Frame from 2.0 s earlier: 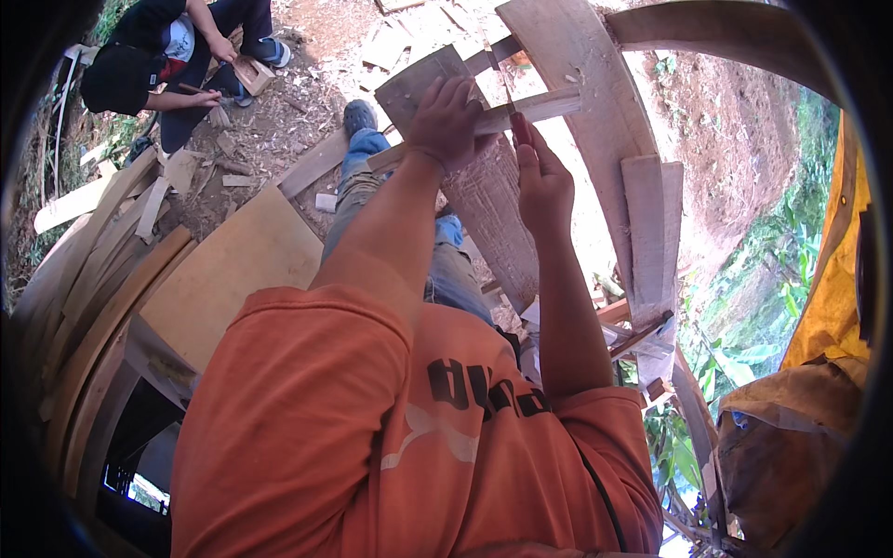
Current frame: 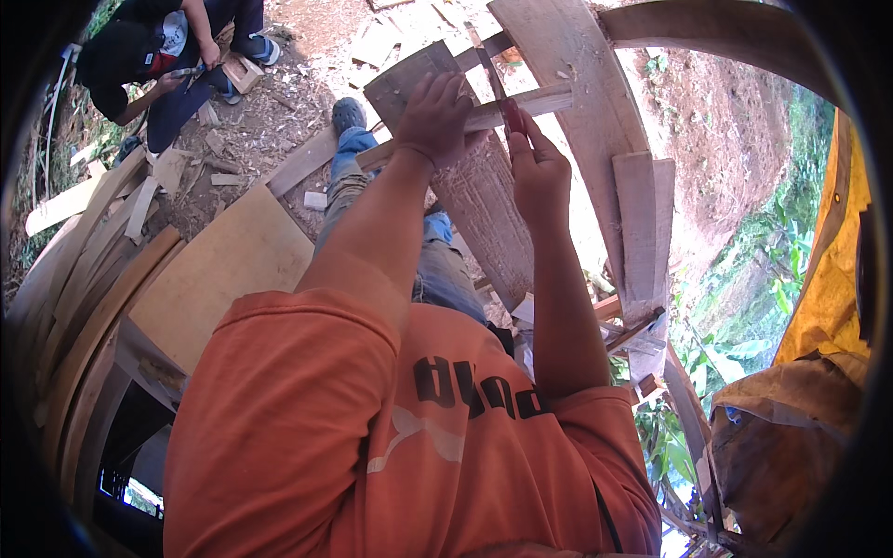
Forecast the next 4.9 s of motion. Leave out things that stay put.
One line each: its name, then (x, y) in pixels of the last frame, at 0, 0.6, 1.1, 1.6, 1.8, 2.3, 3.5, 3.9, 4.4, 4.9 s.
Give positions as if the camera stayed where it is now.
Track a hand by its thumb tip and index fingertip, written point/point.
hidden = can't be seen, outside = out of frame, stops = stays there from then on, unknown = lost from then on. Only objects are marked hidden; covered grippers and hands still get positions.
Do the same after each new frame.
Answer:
hand saw with red handle: (498, 89) (491, 99) (528, 241) (572, 246) (563, 229) (545, 222) (537, 227) (533, 235) (548, 232) (535, 235)
narrow wooden strip: (472, 121) (471, 116) (450, 109) (468, 113) (470, 119) (469, 124) (474, 125) stops
left hand: (482, 129)/(468, 100) (478, 129)/(462, 102) (464, 119)/(446, 94) (480, 127)/(461, 100) (483, 130)/(465, 103) (486, 134)/(471, 104) (496, 118)/(469, 89) (492, 116)/(470, 87) (487, 117)/(471, 91) (493, 132)/(479, 108)
right hand: (516, 138)/(513, 114) (484, 167)/(485, 152) (527, 298)/(526, 297) (616, 354)/(614, 309) (614, 360)/(605, 333) (568, 353)/(580, 315) (552, 328)/(560, 297) (549, 327)/(557, 296) (570, 342)/(576, 307) (545, 332)/(552, 301)

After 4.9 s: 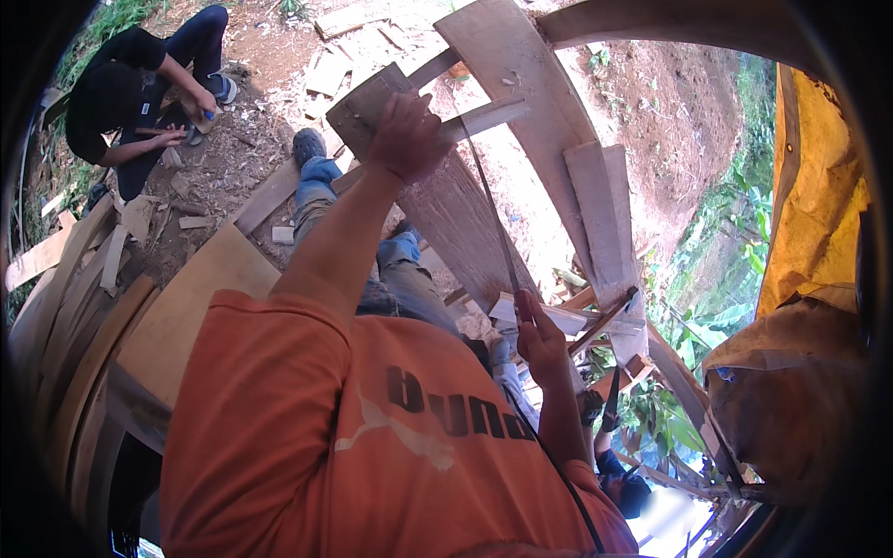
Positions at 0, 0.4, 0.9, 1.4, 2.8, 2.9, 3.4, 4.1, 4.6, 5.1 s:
hand saw with red handle: (500, 234) (499, 265) (487, 329) (501, 297) (536, 262) (556, 262) (592, 214) (589, 184) stops
narrow wooden strip: (434, 137) (420, 143) (379, 181) (437, 196) (337, 224) (343, 222) (282, 239) (244, 287) (269, 269) (310, 255)
wooden-handled hatchet hammer: (603, 321) (603, 321) (603, 321) (603, 321) (603, 321) (603, 321) (603, 321) (603, 321) (603, 321) (598, 302)
left hand: (448, 144)/(433, 123) (429, 155)/(406, 145) (382, 202)/(361, 211) (434, 226)/(408, 221) (340, 195)/(348, 225) (334, 197)/(346, 230) (288, 237)/(280, 250) (255, 286)/(242, 296) (279, 272)/(265, 280) (313, 267)/(302, 267)
right hand: (524, 324)/(526, 294) (528, 346)/(527, 313) (527, 365)/(524, 329) (518, 343)/(530, 312) (531, 332)/(533, 314) (534, 322)/(536, 306) (568, 247)/(580, 228) (583, 220)/(592, 201) (591, 266)/(616, 263) (577, 308)/(582, 314)

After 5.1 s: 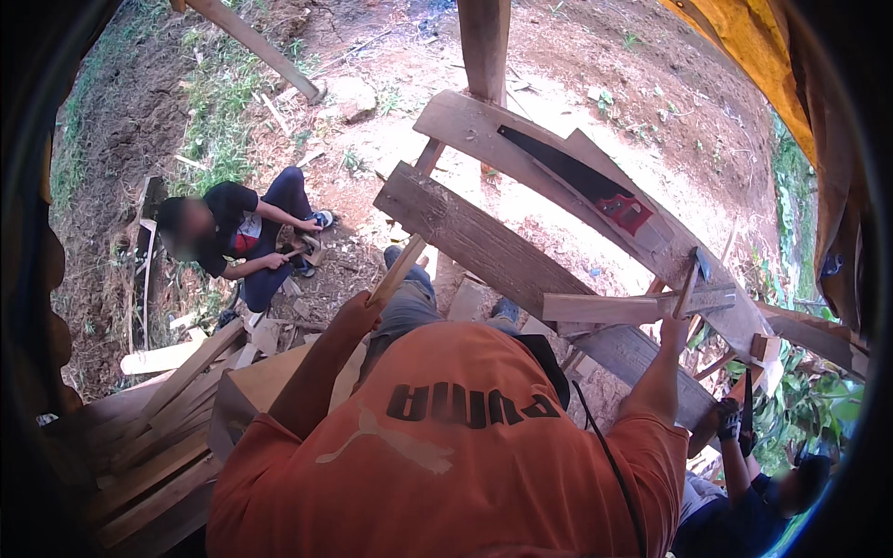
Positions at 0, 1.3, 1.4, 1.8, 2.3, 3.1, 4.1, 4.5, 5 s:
narrow wooden strip: (382, 293) (426, 221) (426, 222) (425, 223) (427, 222) (420, 217) (411, 211) (416, 217) (396, 205)
wooden-handled hatchet hammer: (685, 296) (443, 217) (447, 218) (451, 217) (446, 218) (450, 225) (438, 212) (448, 216) (446, 204)
left hand: (384, 299)/(380, 306) (426, 217)/(425, 212) (428, 216)/(427, 211) (429, 214)/(429, 213) (430, 216)/(429, 212) (429, 147)/(421, 149) (360, 184)/(356, 183) (321, 295)/(321, 300) (398, 386)/(393, 398)
right hand: (669, 313)/(680, 320) (473, 254)/(489, 251) (474, 255)/(490, 253) (478, 256)/(496, 258) (474, 253)/(492, 254) (470, 256)/(487, 254) (465, 252)/(482, 253) (482, 247)/(494, 245) (475, 242)/(485, 237)

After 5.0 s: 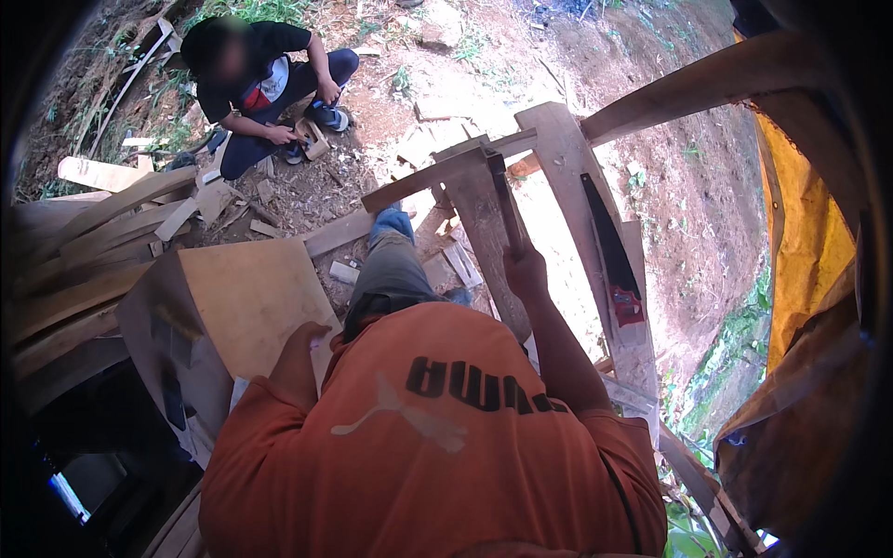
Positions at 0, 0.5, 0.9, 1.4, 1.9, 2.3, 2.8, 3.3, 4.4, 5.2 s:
narrow wooden strip: (449, 167) (446, 185) (462, 186) (457, 188) (464, 192) (463, 188) (464, 146) (454, 197) stops
wooden-handled hatchet hammer: (507, 206) (498, 205) (501, 209) (507, 205) (506, 217) (488, 213) (511, 198) (496, 207) (505, 223) (510, 233)
left hand: (331, 326)/(319, 334) (347, 278)/(340, 281) (344, 295)/(335, 300) (358, 273)/(353, 278) (346, 296)/(338, 303) (327, 302)/(321, 309) (324, 280)/(317, 284) (331, 300)/(323, 310) (433, 228)/(419, 212) (430, 218)/(425, 209)
right hand: (502, 251)/(510, 250) (501, 253)/(510, 255) (504, 252)/(514, 252) (508, 249)/(518, 255) (507, 259)/(516, 260) (497, 261)/(509, 258) (500, 250)/(507, 251) (505, 254)/(512, 254) (509, 266)/(519, 269) (508, 277)/(517, 281)

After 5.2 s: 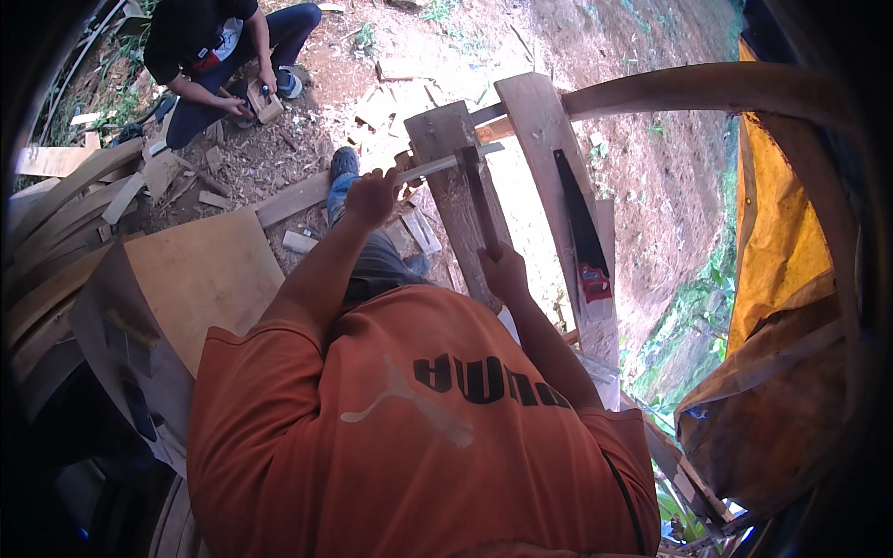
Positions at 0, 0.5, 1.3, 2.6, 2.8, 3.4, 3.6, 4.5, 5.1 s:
narrow wooden strip: (430, 167) (431, 166) (430, 167) (437, 163) (436, 161) (451, 157) (441, 167) (447, 152) (423, 153)
wooden-handled hatchet hammer: (481, 205) (477, 194) (477, 195) (481, 190) (484, 186) (490, 190) (481, 195) (487, 190) (493, 189)
left hand: (397, 188)/(391, 178) (398, 186)/(391, 180) (397, 188)/(391, 182) (404, 179)/(401, 165) (404, 174)/(401, 160) (410, 179)/(400, 170) (411, 185)/(400, 182) (412, 176)/(402, 159) (307, 183)/(291, 179)
right hand: (479, 251)/(488, 256) (479, 240)/(486, 244) (476, 241)/(485, 247) (482, 238)/(488, 241) (485, 234)/(491, 240) (489, 239)/(496, 241) (485, 243)/(492, 245) (492, 237)/(497, 241) (492, 242)/(502, 249)

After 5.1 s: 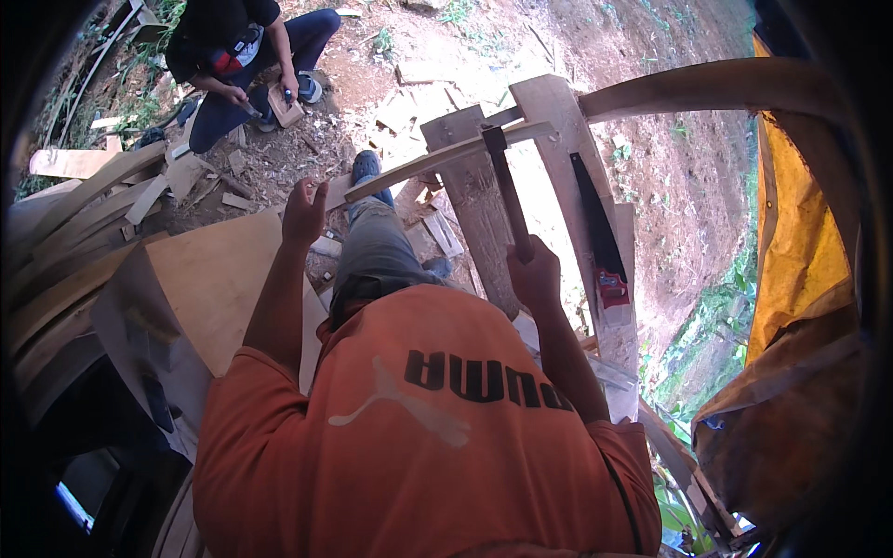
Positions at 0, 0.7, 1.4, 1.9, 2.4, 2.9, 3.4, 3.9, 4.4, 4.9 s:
narrow wooden strip: (440, 158) (448, 158) (447, 160) (451, 176) (460, 119) (450, 167) (453, 170) (462, 150) (449, 159) (456, 158)
wooden-handled hatchet hammer: (509, 194) (496, 184) (497, 178) (496, 197) (536, 174) (501, 180) (491, 194) (522, 179) (509, 187) (523, 247)
left hand: (326, 187)/(311, 182) (322, 265)/(308, 264) (315, 277)/(304, 283) (323, 272)/(315, 271) (323, 281)/(314, 283) (324, 274)/(314, 280) (324, 279)/(316, 278) (322, 284)/(311, 290) (367, 196)/(347, 189) (419, 192)/(410, 167)
right hand: (508, 247)/(518, 254) (502, 237)/(507, 238) (502, 233)/(506, 233) (495, 242)/(501, 243) (510, 224)/(513, 224) (506, 231)/(509, 235) (499, 235)/(506, 234) (508, 227)/(506, 235) (507, 230)/(510, 239) (515, 289)/(518, 294)

